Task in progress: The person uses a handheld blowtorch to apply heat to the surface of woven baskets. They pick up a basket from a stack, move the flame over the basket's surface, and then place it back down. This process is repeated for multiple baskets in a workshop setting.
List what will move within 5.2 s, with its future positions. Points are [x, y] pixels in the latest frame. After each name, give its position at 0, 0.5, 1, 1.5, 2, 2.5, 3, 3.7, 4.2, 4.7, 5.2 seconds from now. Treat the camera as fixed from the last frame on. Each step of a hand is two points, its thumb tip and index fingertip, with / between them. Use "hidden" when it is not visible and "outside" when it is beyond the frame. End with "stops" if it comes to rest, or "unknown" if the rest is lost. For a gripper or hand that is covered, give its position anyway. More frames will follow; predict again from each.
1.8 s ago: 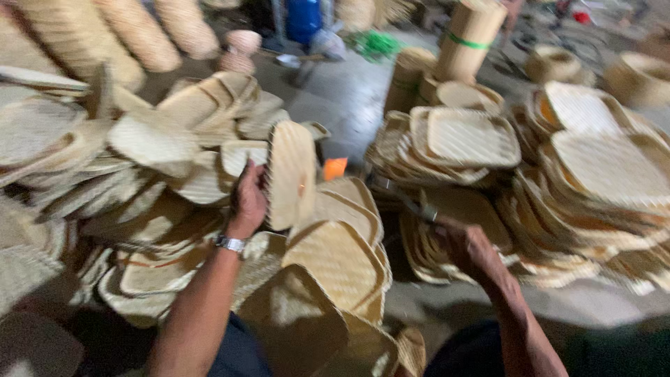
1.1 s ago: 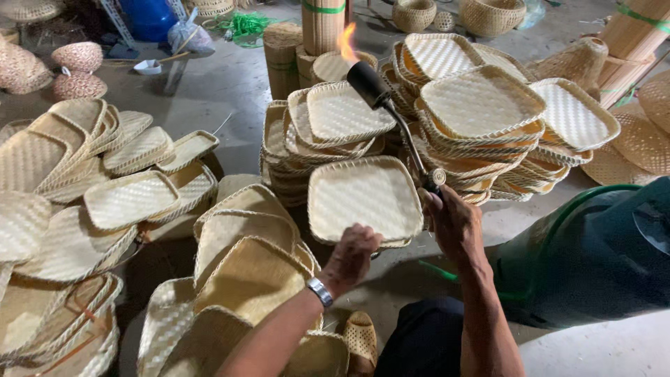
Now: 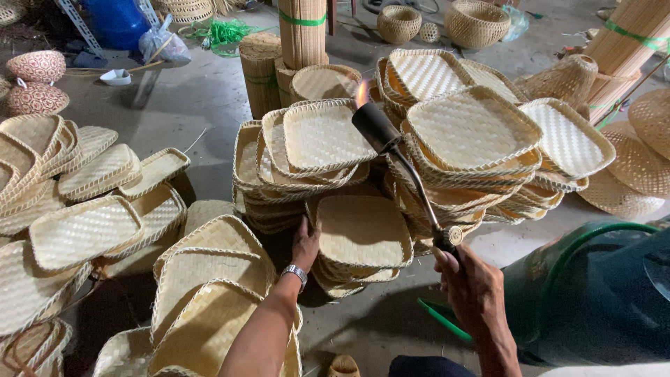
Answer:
gas blowtorch: [409, 170] [404, 171] [396, 177] [397, 179] [405, 170] [395, 178] [390, 175] [343, 198] [251, 270] [248, 258] [281, 244]
square woven bamboo tray: [363, 230] [361, 227] [361, 227] [361, 227] [364, 229] [353, 219] [353, 227] stops
square woven bamboo tray: [211, 333] [211, 333] [211, 333] [211, 333] [211, 333] [211, 333] [211, 333] [204, 314] [181, 295] [175, 299] [173, 287]
stack of rectangular woven trays: [317, 147] [313, 144] [308, 119] [303, 117] [304, 132] stops
left hand: [320, 223]/[304, 218] [317, 178]/[317, 181] [315, 152]/[314, 159] [308, 157]/[306, 165] [331, 222]/[309, 207] [323, 227]/[303, 219] [219, 277]/[199, 253] [161, 273]/[159, 272] [122, 282]/[118, 276] [113, 288]/[108, 276] [101, 286]/[106, 277]
right hand: [441, 252]/[441, 265] [435, 250]/[436, 255] [428, 252]/[429, 245] [427, 254]/[430, 251] [435, 249]/[432, 252] [424, 252]/[426, 260] [422, 247]/[420, 251] [390, 260]/[388, 251] [312, 311]/[297, 299] [304, 299]/[303, 290] [326, 285]/[329, 281]

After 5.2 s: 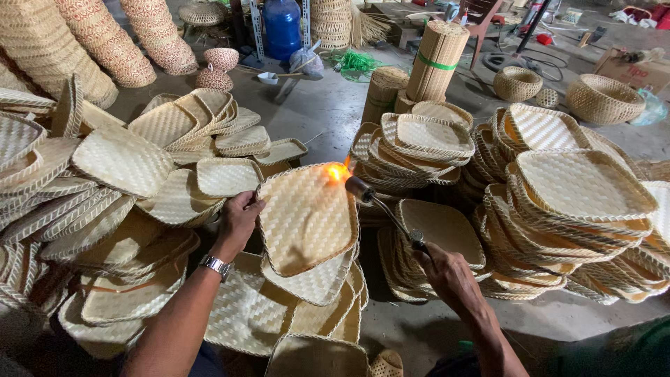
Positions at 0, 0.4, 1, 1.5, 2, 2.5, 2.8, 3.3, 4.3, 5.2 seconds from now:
gas blowtorch: [389, 214] [390, 216] [384, 232] [372, 246] [366, 213] [401, 233] [398, 213] [364, 213] [422, 184] [339, 240]
square woven bamboo tray: [308, 218] [301, 205] [286, 190] [290, 177] [326, 204] [301, 195] [297, 196] [327, 211] [373, 273] [234, 191]
left hand: [265, 201]/[267, 198] [256, 195]/[256, 193] [241, 192]/[241, 189] [244, 199]/[238, 195] [282, 223]/[275, 219] [266, 229]/[260, 221] [262, 233]/[252, 222] [297, 248]/[292, 247] [328, 231]/[325, 212] [216, 191]/[222, 193]
right hand: [419, 253]/[418, 255] [421, 257]/[422, 260] [414, 266]/[414, 264] [409, 274]/[407, 278] [404, 252]/[389, 249] [429, 265]/[423, 261] [428, 246]/[429, 254] [399, 251]/[395, 250] [430, 259]/[434, 246] [380, 278]/[375, 273]

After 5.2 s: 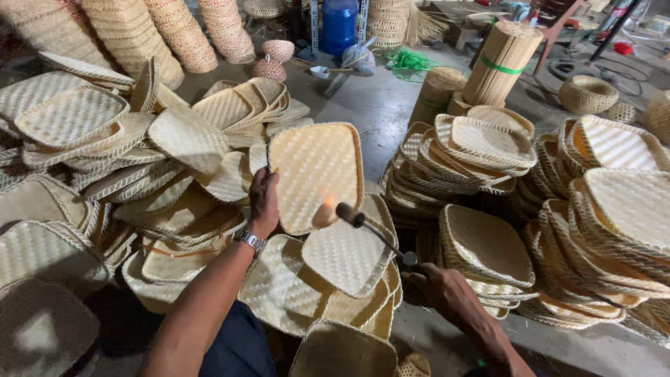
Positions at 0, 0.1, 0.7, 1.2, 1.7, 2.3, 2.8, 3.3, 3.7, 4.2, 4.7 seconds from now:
gas blowtorch: [383, 238] [380, 249] [399, 236] [414, 212] [409, 224] [484, 216] [513, 224] [454, 234] [473, 230] [461, 226] [461, 230]
square woven bamboo tray: [315, 177] [307, 175] [311, 182] [329, 200] [353, 222] [373, 262] [382, 249] [372, 210] [373, 205] [380, 202] [382, 204]
left hand: [274, 175]/[278, 177] [266, 174]/[269, 178] [271, 177]/[273, 174] [290, 182]/[292, 187] [319, 205]/[319, 205] [335, 271]/[341, 249] [354, 246]/[354, 245] [351, 208]/[346, 204] [342, 201]/[336, 197] [340, 205]/[341, 206] [336, 209]/[341, 210]
right hand: [422, 282]/[417, 277] [428, 280]/[415, 275] [428, 267]/[425, 268] [439, 250]/[436, 251] [427, 257]/[425, 262] [507, 259]/[504, 272] [531, 265]/[531, 293] [489, 277]/[484, 290] [499, 269]/[497, 287] [487, 268]/[484, 284] [493, 277]/[483, 277]

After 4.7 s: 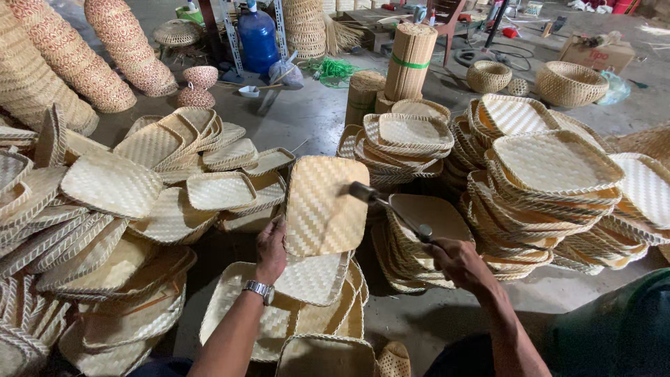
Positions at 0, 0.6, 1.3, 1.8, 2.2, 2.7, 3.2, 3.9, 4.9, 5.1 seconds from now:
gas blowtorch: [398, 213] [370, 223] [376, 237] [401, 218] [404, 201] [386, 204] [404, 207] [385, 225] [506, 181] [499, 183]
square woven bamboo tray: [326, 206] [326, 199] [292, 182] [288, 182] [296, 185] [313, 190] [312, 190] [309, 190] [429, 213] [428, 216]
left hand: [282, 221]/[288, 221] [291, 221]/[294, 214] [258, 208]/[265, 200] [237, 204]/[245, 195] [239, 205]/[244, 201] [263, 206]/[268, 202] [261, 208]/[269, 203] [271, 205]/[278, 200] [427, 238]/[427, 240] [430, 256]/[437, 227]
right hand: [432, 248]/[425, 250] [409, 253]/[405, 254] [417, 269]/[405, 265] [432, 245]/[440, 262] [442, 230]/[430, 230] [432, 237]/[421, 238] [434, 240]/[430, 237] [420, 257]/[418, 252] [519, 237]/[519, 246] [515, 239]/[513, 251]

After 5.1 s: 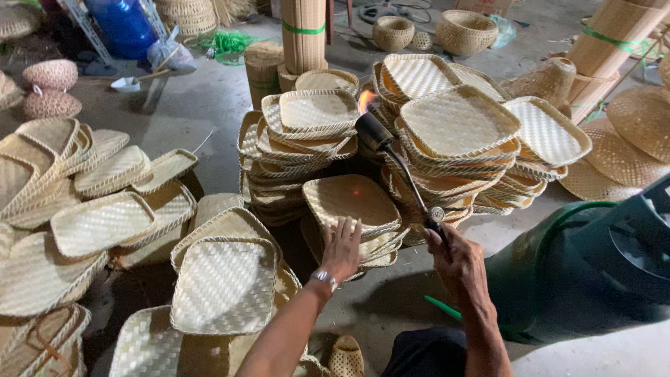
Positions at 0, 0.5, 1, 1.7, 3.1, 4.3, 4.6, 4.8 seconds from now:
gas blowtorch: [406, 172] [378, 176] [339, 199] [304, 230] [314, 239] [318, 167] [334, 158] [317, 177]
pale square woven bamboo tray: [224, 285] [227, 279] [229, 278] [226, 256] [214, 233] [266, 237] [291, 252] [292, 284]
left hand: [357, 250]/[360, 217] [211, 301]/[178, 291] [184, 300]/[180, 301] [176, 277]/[176, 270] [168, 276]/[163, 266] [243, 296]/[251, 288] [245, 294]/[225, 289] [222, 272]/[208, 253]
right hand: [429, 232]/[430, 242] [405, 231]/[411, 239] [378, 247]/[372, 243] [343, 253]/[351, 269] [352, 262]/[356, 270] [328, 233]/[346, 238] [344, 231]/[354, 232] [341, 244]/[351, 237]

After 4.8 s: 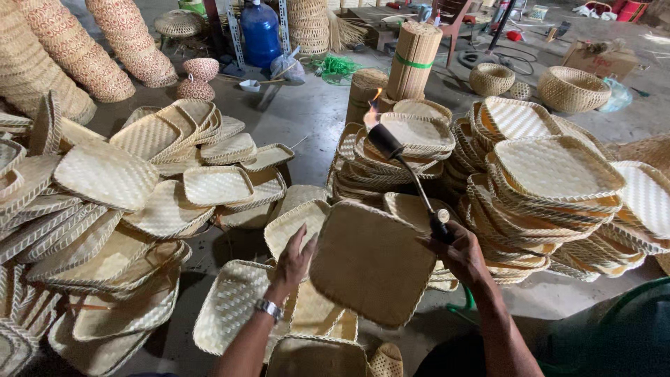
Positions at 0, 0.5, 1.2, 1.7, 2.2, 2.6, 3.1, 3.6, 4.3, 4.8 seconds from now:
gas blowtorch: [415, 178] [384, 215] [340, 263] [359, 230] [369, 222] [364, 212] [363, 251] [378, 225] [375, 237] [359, 232]
pale square woven bamboo tray: [373, 263] [331, 240] [269, 192] [268, 193] [279, 204] [301, 226] [297, 255] [294, 275] [300, 236] [288, 232]
left hand: [314, 240]/[303, 224] [285, 236]/[290, 227] [226, 213]/[240, 201] [225, 213]/[240, 200] [224, 222]/[243, 215] [261, 246]/[255, 231] [254, 246]/[252, 264] [305, 328]/[298, 314] [268, 262]/[269, 251] [239, 235]/[250, 227]
right hand: [424, 240]/[432, 237] [417, 250]/[408, 249] [389, 277]/[376, 272] [394, 265]/[389, 257] [401, 256]/[402, 261] [392, 248]/[389, 245] [391, 272]/[391, 270] [407, 257]/[413, 258] [407, 266]/[406, 271] [397, 255]/[402, 271]

